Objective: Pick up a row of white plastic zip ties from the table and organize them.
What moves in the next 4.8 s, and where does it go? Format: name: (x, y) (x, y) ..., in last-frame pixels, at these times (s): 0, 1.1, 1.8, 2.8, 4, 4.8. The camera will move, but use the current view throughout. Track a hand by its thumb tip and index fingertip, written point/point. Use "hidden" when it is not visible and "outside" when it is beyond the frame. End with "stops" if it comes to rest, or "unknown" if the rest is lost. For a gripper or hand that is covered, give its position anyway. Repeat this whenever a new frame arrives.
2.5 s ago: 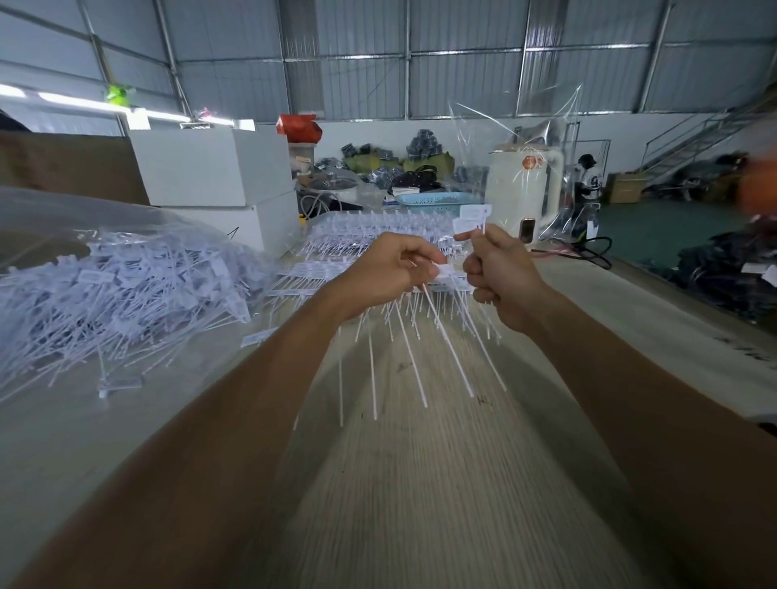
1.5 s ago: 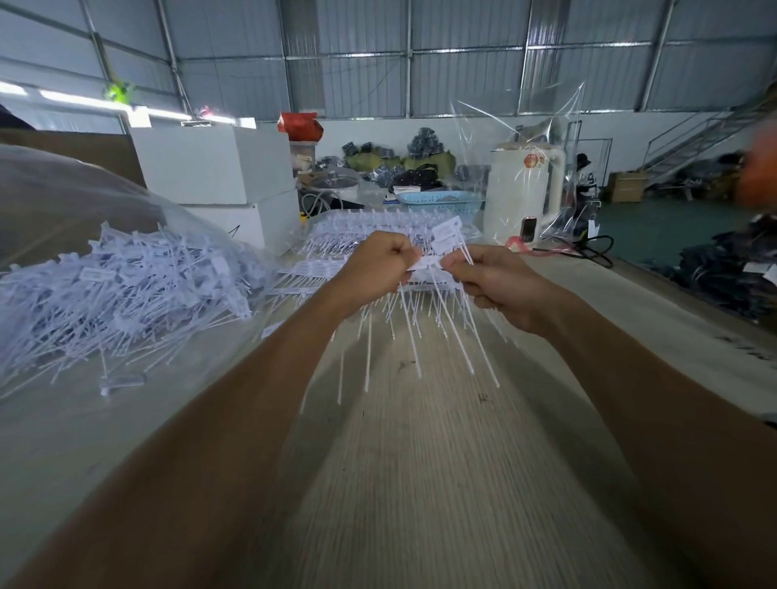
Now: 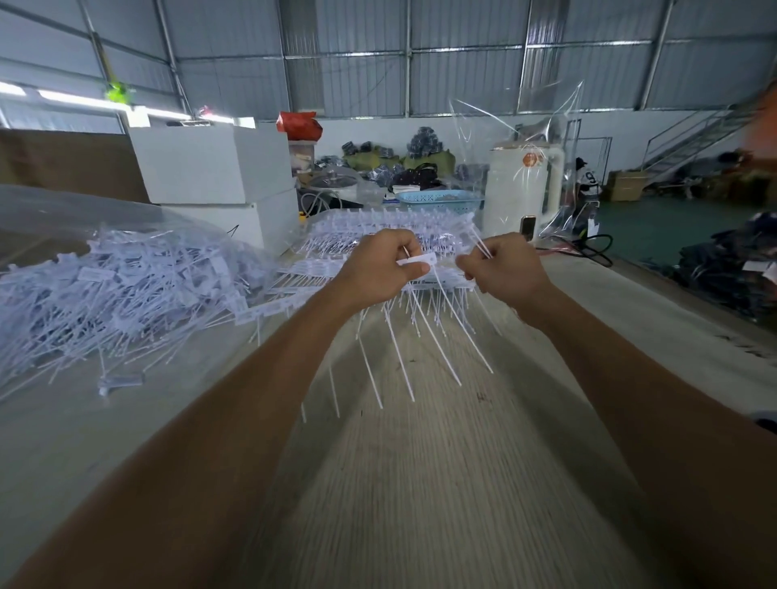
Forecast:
white plastic zip tie set: (425, 265) (434, 262) (434, 255) (428, 261) (441, 263) (439, 257)
left hand: (426, 266)/(417, 266) (426, 254)/(424, 249) (418, 237)/(417, 270) (415, 265)/(397, 271) (430, 265)/(436, 266) (415, 245)/(417, 272)
right hand: (462, 260)/(468, 277) (444, 255)/(454, 273) (449, 238)/(446, 256) (450, 250)/(445, 267) (463, 240)/(461, 265) (453, 252)/(452, 261)

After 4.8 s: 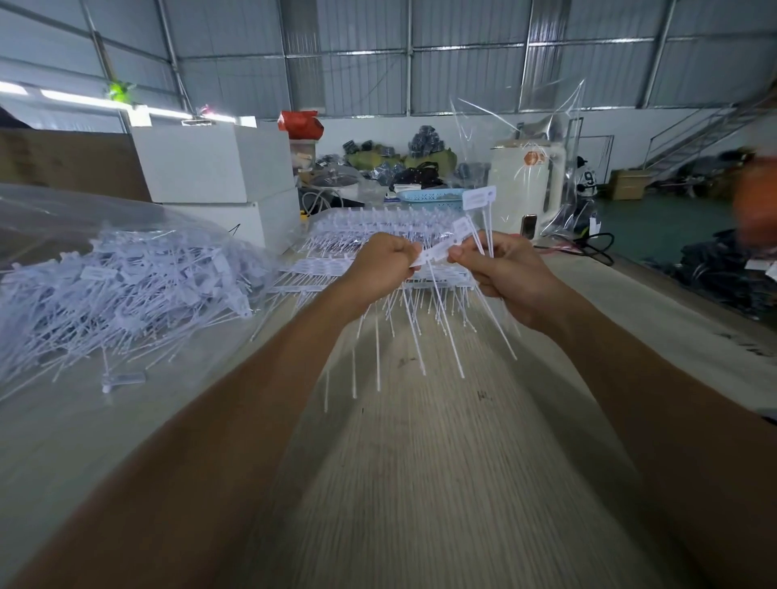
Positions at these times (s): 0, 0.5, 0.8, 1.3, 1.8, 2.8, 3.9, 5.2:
left hand: (415, 244)/(418, 270) (421, 247)/(416, 267) (424, 250)/(418, 269) (417, 273)/(422, 284) (431, 261)/(441, 273) (428, 236)/(426, 260) (423, 264)/(425, 257) (406, 259)/(422, 255)
right hand: (452, 250)/(451, 259) (456, 243)/(456, 251) (460, 244)/(463, 252) (437, 261)/(431, 264) (480, 217)/(480, 240) (451, 235)/(448, 256) (473, 230)/(470, 260) (447, 259)/(446, 279)

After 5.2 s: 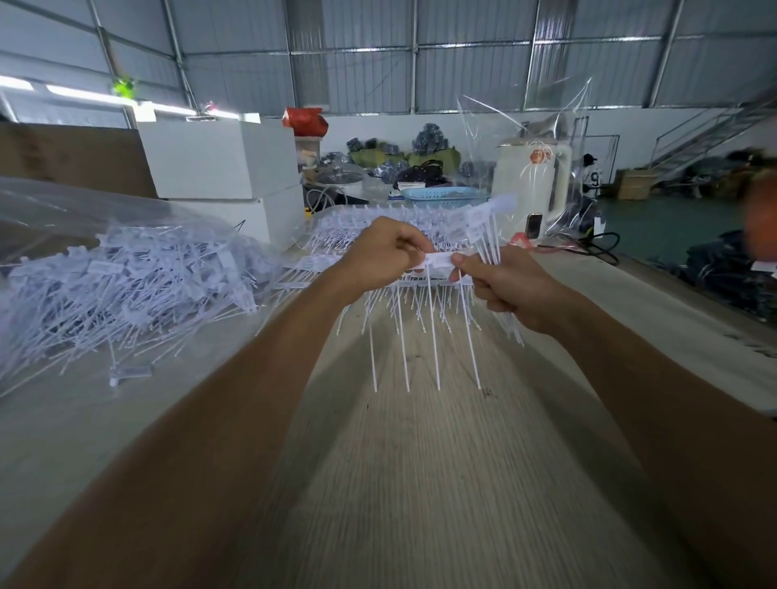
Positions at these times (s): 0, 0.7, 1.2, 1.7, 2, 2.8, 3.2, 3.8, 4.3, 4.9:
white plastic zip tie set: (452, 260) (445, 253) (448, 248) (467, 242) (482, 231) (464, 242) (501, 247) (449, 252) stops
left hand: (413, 257)/(429, 253) (415, 255)/(423, 250) (432, 248)/(434, 248) (424, 256)/(422, 257) (435, 264)/(433, 262) (421, 268)/(437, 254) (426, 265)/(436, 253) (428, 280)/(423, 288) (437, 276)/(441, 269) (421, 265)/(412, 258)
right hand: (454, 257)/(453, 278) (445, 257)/(451, 275) (455, 241)/(458, 262) (477, 223)/(475, 243) (471, 223)/(474, 242) (480, 239)/(478, 249) (484, 265)/(484, 267) (443, 266)/(443, 264) (443, 264)/(458, 277) (462, 262)/(461, 285)

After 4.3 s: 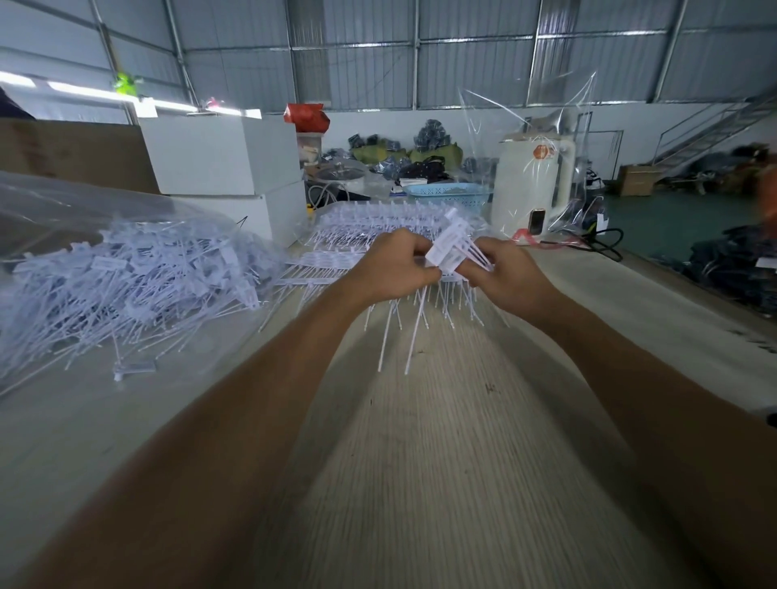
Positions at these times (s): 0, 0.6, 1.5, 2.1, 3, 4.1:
white plastic zip tie set: (452, 250) (448, 249) (481, 241) (508, 241) (517, 236) (524, 237)
left hand: (439, 271)/(443, 265) (422, 260)/(414, 254) (430, 260)/(449, 229) (422, 264)/(442, 231) (421, 266)/(443, 232) (423, 267)/(445, 237)
right hand: (445, 259)/(460, 273) (464, 258)/(463, 280) (470, 248)/(457, 269) (473, 242)/(474, 257) (490, 232)/(475, 244) (499, 240)/(487, 251)

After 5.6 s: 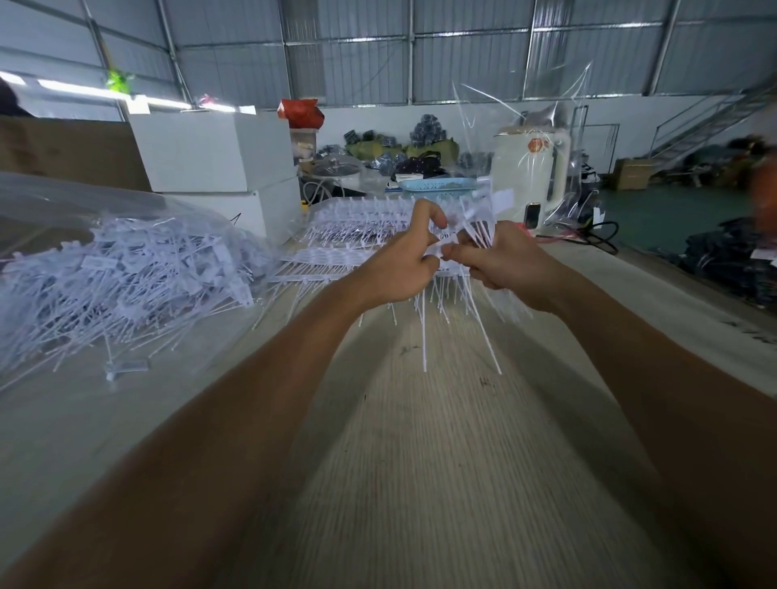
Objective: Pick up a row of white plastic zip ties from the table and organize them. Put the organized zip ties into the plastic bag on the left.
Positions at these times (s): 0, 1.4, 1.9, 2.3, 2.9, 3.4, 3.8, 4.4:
white plastic zip tie set: (478, 236) (473, 231) (456, 235) (486, 214) (512, 211) (477, 193) (280, 243) (66, 270)
left hand: (431, 254)/(443, 228) (450, 246)/(438, 204) (406, 235)/(418, 180) (442, 192)/(436, 179) (492, 263)/(500, 282) (451, 235)/(461, 246) (255, 280)/(249, 309) (46, 323)/(68, 315)
right hand: (444, 251)/(464, 259) (445, 231)/(449, 252) (419, 231)/(427, 256) (453, 205)/(452, 229) (492, 188)/(473, 213) (431, 199)/(425, 219) (398, 230)/(382, 232) (345, 313)/(338, 312)

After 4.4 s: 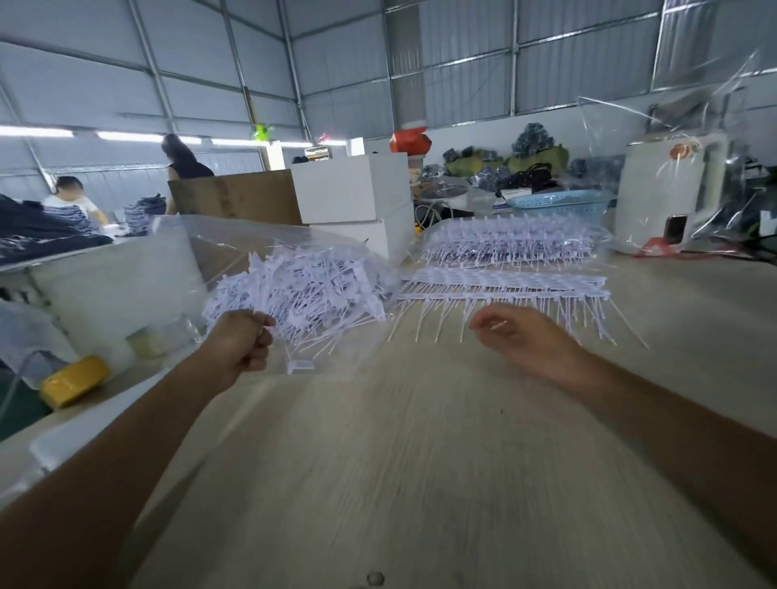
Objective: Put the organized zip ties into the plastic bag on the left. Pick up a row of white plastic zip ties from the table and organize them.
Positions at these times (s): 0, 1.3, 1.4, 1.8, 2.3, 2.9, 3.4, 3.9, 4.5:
white plastic zip tie set: (500, 298) (500, 298) (500, 298) (500, 298) (500, 298) (516, 276) (540, 280) (526, 286) (501, 318)
left hand: (253, 331)/(268, 326) (294, 288)/(282, 269) (322, 294)/(316, 280) (481, 301)/(472, 298) (509, 327)/(508, 321) (529, 269)/(512, 240) (598, 266)/(604, 252) (611, 271)/(619, 259) (593, 282)/(600, 290)
right hand: (479, 334)/(473, 333) (468, 360)/(459, 357) (473, 357)/(463, 357) (560, 311)/(547, 308) (646, 332)/(648, 327) (626, 307)/(627, 300) (678, 257)/(640, 275) (643, 283)/(642, 283) (626, 294)/(624, 292)

